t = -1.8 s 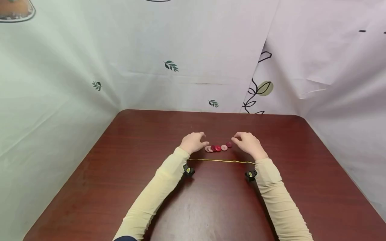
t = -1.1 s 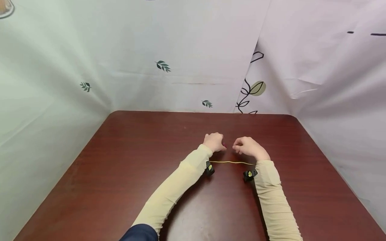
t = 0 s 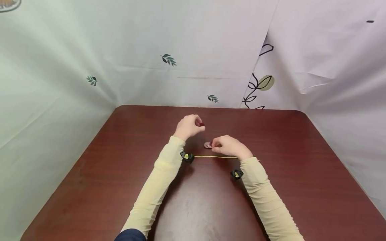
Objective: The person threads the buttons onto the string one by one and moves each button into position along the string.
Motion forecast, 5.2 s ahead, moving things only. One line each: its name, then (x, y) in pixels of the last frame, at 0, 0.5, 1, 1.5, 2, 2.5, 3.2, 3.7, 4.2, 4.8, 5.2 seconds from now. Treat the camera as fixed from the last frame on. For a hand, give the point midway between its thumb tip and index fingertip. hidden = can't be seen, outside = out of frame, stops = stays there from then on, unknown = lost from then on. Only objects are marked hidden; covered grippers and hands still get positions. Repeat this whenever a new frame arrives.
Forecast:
yellow string: (222, 157) (222, 157) (227, 150) (232, 141) (236, 129) (225, 125) (230, 125) (228, 125) (227, 128) (224, 127) (223, 126)
dark red button: (201, 125) (192, 121) (200, 126) (205, 125) (213, 122) (211, 121) (213, 123) (214, 124) (216, 125) (217, 126) (217, 128)
left hand: (200, 126) (191, 123) (200, 127) (204, 127) (212, 123) (211, 122) (212, 124) (213, 125) (214, 126) (215, 130) (215, 130)
right hand: (211, 151) (198, 158) (201, 152) (211, 138) (216, 133) (216, 131) (216, 125) stops

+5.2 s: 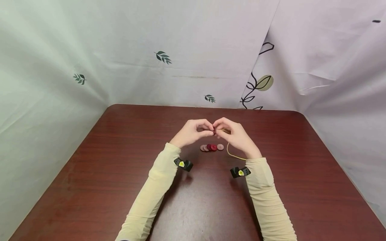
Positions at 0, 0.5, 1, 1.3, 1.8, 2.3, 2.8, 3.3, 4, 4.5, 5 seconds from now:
yellow string: (227, 149) (227, 150) (225, 149) (223, 150) (224, 150) (228, 148) (229, 148) (230, 148) (227, 141) (226, 142) (223, 143)
dark red button: (215, 131) (215, 132) (214, 132) (214, 132) (214, 133) (213, 134) (213, 134) (214, 137) (215, 140) (217, 143) (218, 143)
left hand: (212, 133) (212, 133) (211, 134) (210, 133) (211, 134) (208, 129) (206, 128) (206, 128) (203, 126) (202, 125) (200, 123)
right hand: (212, 130) (212, 130) (212, 131) (211, 134) (210, 135) (210, 136) (210, 136) (211, 138) (212, 143) (214, 145) (215, 145)

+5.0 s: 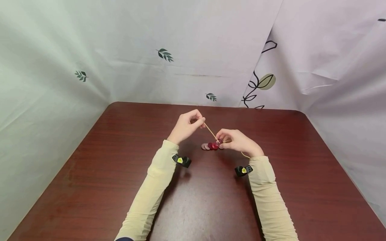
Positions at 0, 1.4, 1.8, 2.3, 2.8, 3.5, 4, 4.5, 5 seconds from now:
yellow string: (224, 142) (212, 134) (212, 134) (210, 139) (213, 138) (212, 137) (212, 136) (212, 134) (211, 143)
dark red button: (220, 142) (228, 145) (229, 147) (226, 151) (226, 151) (227, 150) (227, 148) (231, 149) (232, 152)
left hand: (201, 121) (184, 112) (184, 113) (186, 115) (186, 114) (185, 114) (185, 113) (182, 113) (192, 118)
right hand: (216, 144) (224, 147) (227, 149) (229, 146) (225, 152) (226, 153) (225, 150) (229, 150) (231, 140)

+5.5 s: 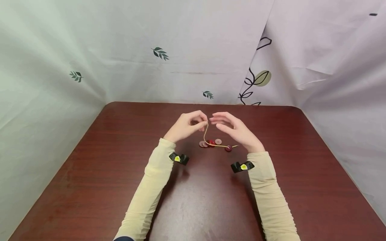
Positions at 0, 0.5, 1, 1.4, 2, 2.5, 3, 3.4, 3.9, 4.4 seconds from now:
yellow string: (209, 144) (221, 145) (231, 141) (235, 142) stops
left hand: (204, 124) (211, 128) (214, 130) (219, 136) (219, 148) (218, 148) (218, 152) (215, 154) (220, 146) (219, 140)
right hand: (212, 121) (212, 129) (220, 131) (222, 131) stops

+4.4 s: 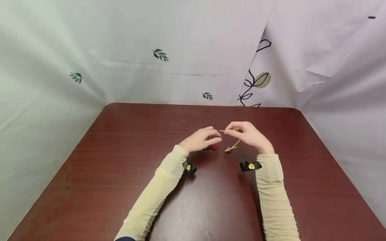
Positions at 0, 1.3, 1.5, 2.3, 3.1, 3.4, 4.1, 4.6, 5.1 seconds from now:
left hand: (219, 141) (215, 135) (214, 135) (213, 133) (214, 133) stops

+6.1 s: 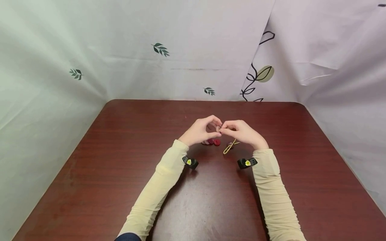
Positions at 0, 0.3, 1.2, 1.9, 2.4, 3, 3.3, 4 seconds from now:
yellow string: (231, 145) (231, 145) (230, 145) (230, 144) (230, 144) (230, 142) (227, 139) (228, 135)
left hand: (219, 131) (219, 130) (219, 131) (218, 130) (217, 128) (214, 122) (212, 120) (206, 113)

